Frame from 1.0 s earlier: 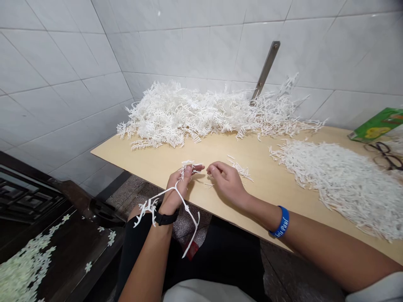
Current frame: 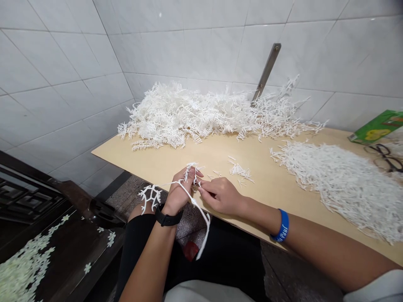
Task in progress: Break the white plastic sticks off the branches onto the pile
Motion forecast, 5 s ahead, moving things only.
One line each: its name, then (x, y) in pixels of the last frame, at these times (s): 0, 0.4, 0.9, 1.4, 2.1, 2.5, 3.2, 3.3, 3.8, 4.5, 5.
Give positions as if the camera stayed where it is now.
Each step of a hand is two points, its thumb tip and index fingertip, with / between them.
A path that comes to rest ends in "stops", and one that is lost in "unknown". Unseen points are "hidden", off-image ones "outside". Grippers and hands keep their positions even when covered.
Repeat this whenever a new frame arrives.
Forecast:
white plastic branch: (179, 184) (168, 185) (175, 183) (185, 193) (168, 183) (164, 181) (158, 186) (158, 185) (161, 183) (163, 180) (177, 182)
left hand: (196, 167)/(201, 176) (182, 160)/(190, 165) (192, 165)/(198, 161) (204, 174)/(210, 166) (180, 162)/(187, 167) (177, 162)/(184, 165) (169, 163)/(176, 166) (169, 163)/(176, 166) (173, 163)/(180, 166) (177, 162)/(183, 165) (197, 168)/(199, 160)
right hand: (201, 190)/(207, 199) (204, 195)/(209, 204) (212, 174)/(206, 165) (205, 177)/(207, 181) (204, 187)/(208, 196) (218, 170)/(208, 168) (216, 159)/(214, 153) (231, 152)/(231, 146) (282, 146)/(278, 144) (285, 156)/(279, 153) (211, 167)/(205, 169)

